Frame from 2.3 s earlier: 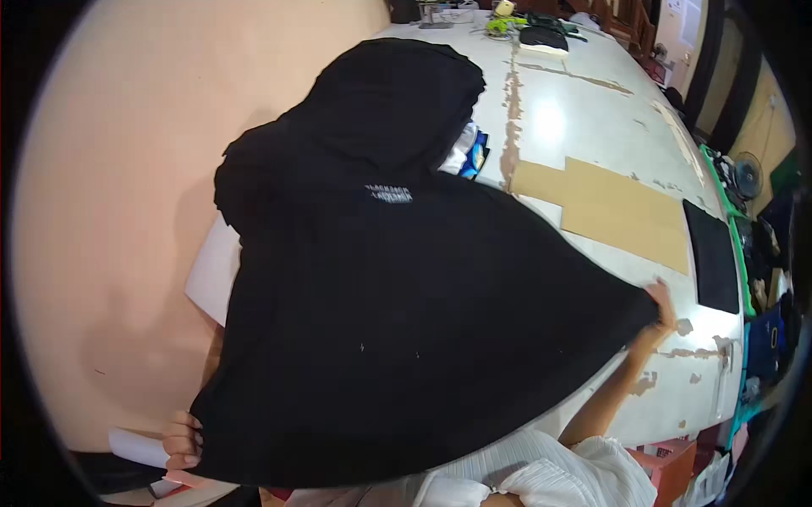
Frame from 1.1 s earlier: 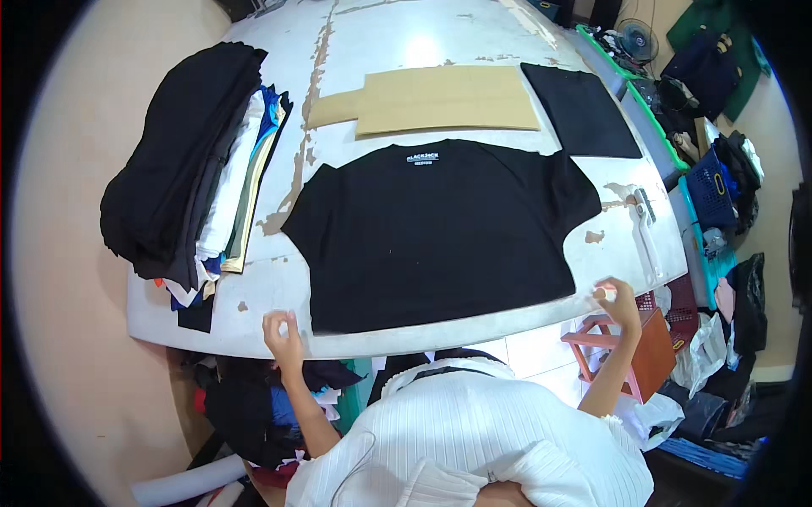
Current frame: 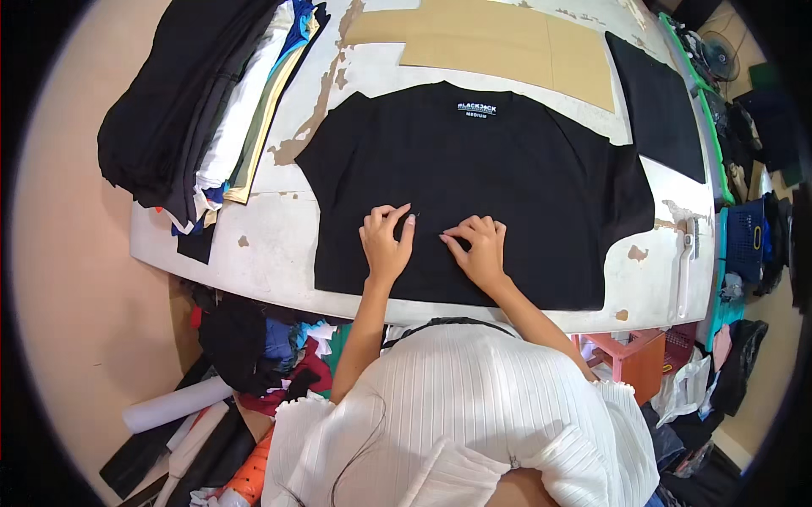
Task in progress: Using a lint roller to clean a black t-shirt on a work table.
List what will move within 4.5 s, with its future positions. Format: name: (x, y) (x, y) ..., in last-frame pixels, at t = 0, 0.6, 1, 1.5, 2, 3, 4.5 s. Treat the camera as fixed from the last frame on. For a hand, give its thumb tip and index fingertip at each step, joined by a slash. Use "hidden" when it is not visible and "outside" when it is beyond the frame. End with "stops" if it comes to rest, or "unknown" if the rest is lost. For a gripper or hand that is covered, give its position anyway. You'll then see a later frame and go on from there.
left hand: (411, 219)/(408, 207) (408, 202)/(405, 205) (298, 212)/(325, 205) (416, 207)/(407, 176) (447, 161)/(434, 130) (413, 106)/(404, 90) (396, 223)/(381, 189)
right hand: (445, 239)/(451, 234) (580, 209)/(573, 212) (657, 272)/(643, 276) (514, 214)/(521, 184) (518, 173)/(532, 148) (532, 123)/(545, 107) (522, 220)/(530, 193)

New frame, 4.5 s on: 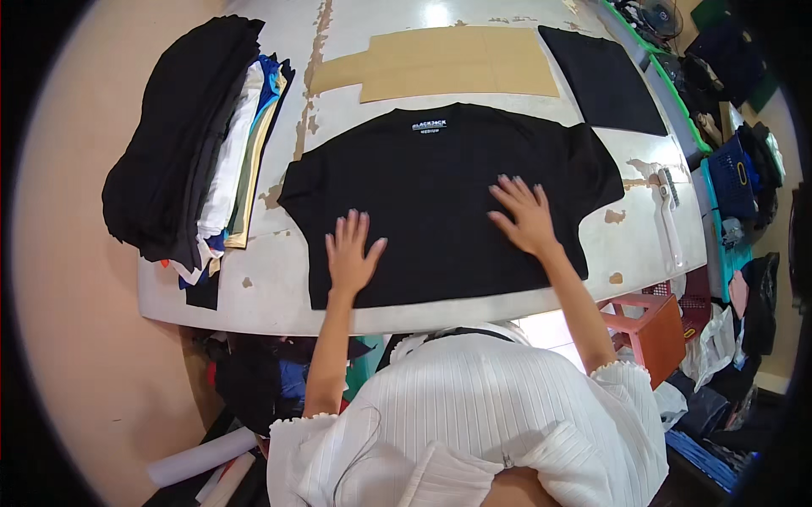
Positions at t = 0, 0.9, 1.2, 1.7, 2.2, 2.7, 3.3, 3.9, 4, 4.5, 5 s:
black t-shirt with white neck label: (441, 205) (441, 205) (441, 205) (441, 205) (441, 205) (441, 205) (446, 218) (443, 219) (441, 220) (441, 218) (464, 230)
left hand: (382, 242)/(363, 215) (345, 299)/(344, 287) (344, 281)/(341, 272) (366, 278)/(358, 284) (400, 268)/(397, 241) (446, 238)/(443, 208) (343, 146)/(335, 139) (318, 179)/(303, 176) (346, 242)/(321, 205) (360, 258)/(344, 225) (370, 269)/(361, 255)
right hand: (496, 215)/(497, 189) (475, 284)/(471, 275) (478, 262)/(482, 266) (462, 267)/(472, 276) (490, 264)/(495, 234) (457, 233)/(455, 199) (526, 132)/(528, 121) (553, 163)/(561, 155) (545, 240)/(545, 184) (525, 245)/(529, 201) (562, 216)/(561, 200)

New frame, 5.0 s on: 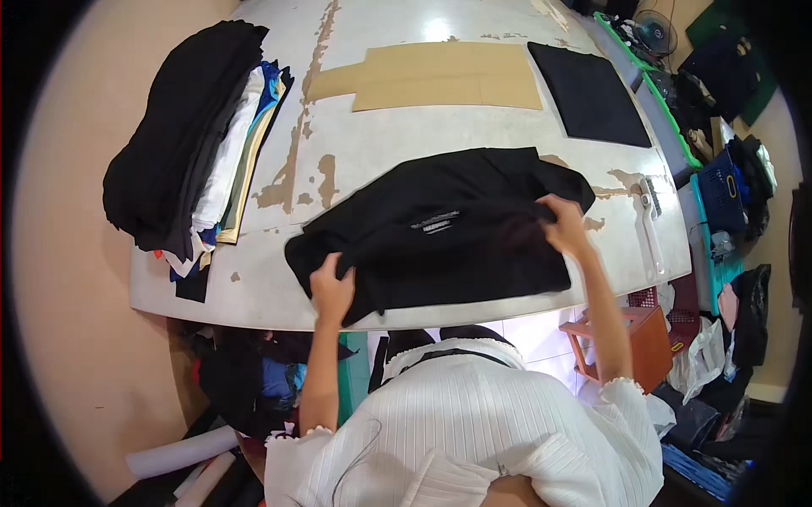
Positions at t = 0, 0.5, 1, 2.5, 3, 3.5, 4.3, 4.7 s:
black t-shirt with white neck label: (444, 234) (523, 227) (346, 164) (384, 244) (374, 189) (365, 132) (414, 201) (409, 205)
left hand: (351, 267)/(343, 254) (472, 371)/(510, 285) (213, 298)/(182, 252) (199, 201)/(214, 192) unknown
right hand: (539, 220)/(538, 205) (701, 98)/(692, 75) outside (658, 249)/(652, 226) unknown

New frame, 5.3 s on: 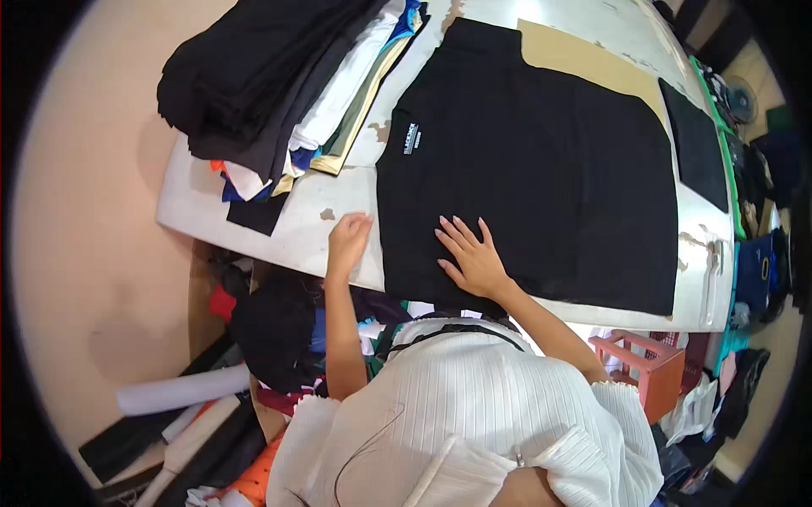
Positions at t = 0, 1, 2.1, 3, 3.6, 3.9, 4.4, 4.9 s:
black t-shirt with white neck label: (533, 177) (533, 177) (533, 177) (549, 190) (543, 188) stops
white lint brush: (709, 281) (709, 281) (709, 281) (709, 281) (709, 281) (709, 281) (714, 282) (719, 259)
left hand: (369, 218)/(363, 216) (399, 168)/(395, 177) (379, 186)/(366, 168) (490, 197)/(465, 177) (484, 201)/(461, 182) (485, 200)/(461, 182) (487, 194)/(462, 176) (467, 197)/(451, 180)
right hand: (443, 262)/(441, 232) (399, 227)/(403, 192) (590, 268)/(611, 253) (642, 120)/(644, 108) (637, 100)/(643, 104) (684, 120)/(685, 127) (706, 266)/(718, 274) (710, 261)/(719, 256)

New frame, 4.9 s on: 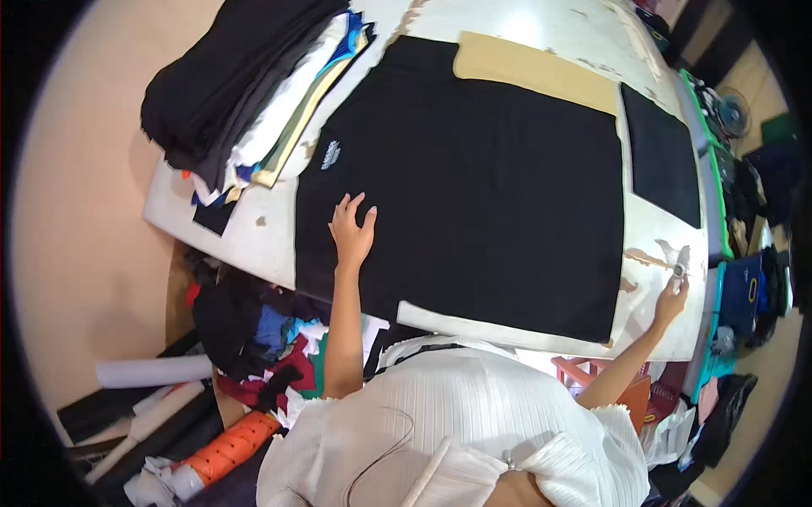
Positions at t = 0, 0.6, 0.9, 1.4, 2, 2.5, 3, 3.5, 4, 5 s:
white lint brush: (679, 276) (356, 252) (344, 249) (338, 212) (328, 194) (333, 188) (340, 230) (350, 245) (380, 244) (480, 330)
left hand: (373, 210)/(362, 194) (310, 225)/(301, 216) (311, 216)/(300, 205) (307, 217)/(303, 202) (315, 183)/(314, 186) (312, 182)/(311, 185) (309, 194)/(303, 185) (309, 222)/(311, 205) (311, 239)/(308, 198) unknown
right hand: (672, 278)/(684, 272) (369, 230)/(363, 237) (350, 238)/(358, 231) (346, 222)/(346, 205) (325, 208)/(322, 195) (335, 201)/(331, 187) (346, 245)/(342, 231) (343, 253)/(340, 236) (382, 243)/(388, 227) (498, 310)/(518, 296)

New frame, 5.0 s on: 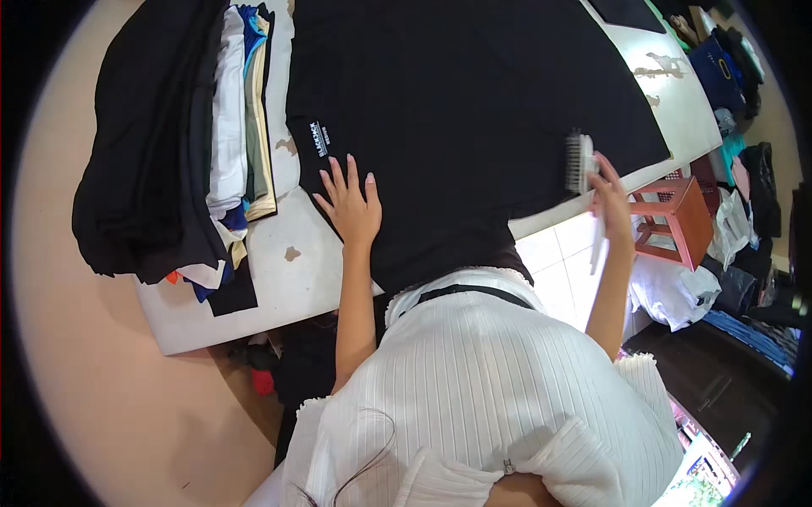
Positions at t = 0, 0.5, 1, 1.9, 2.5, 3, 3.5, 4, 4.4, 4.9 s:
black t-shirt with white neck label: (463, 108) (463, 108) (463, 108) (489, 113) (480, 112) (469, 109) stops
white lint brush: (595, 196) (516, 206) (530, 193) (675, 153) (675, 127) (587, 139) (619, 170) (573, 162) (612, 113) (467, 163)
right hand: (584, 174)/(589, 154) (511, 207)/(503, 177) (522, 183)/(513, 154) (658, 150)/(663, 147) (655, 130)/(658, 125) (583, 132)/(572, 126) (617, 172)/(606, 166) (576, 173)/(561, 155) (596, 114)/(594, 96) (480, 172)/(459, 149)

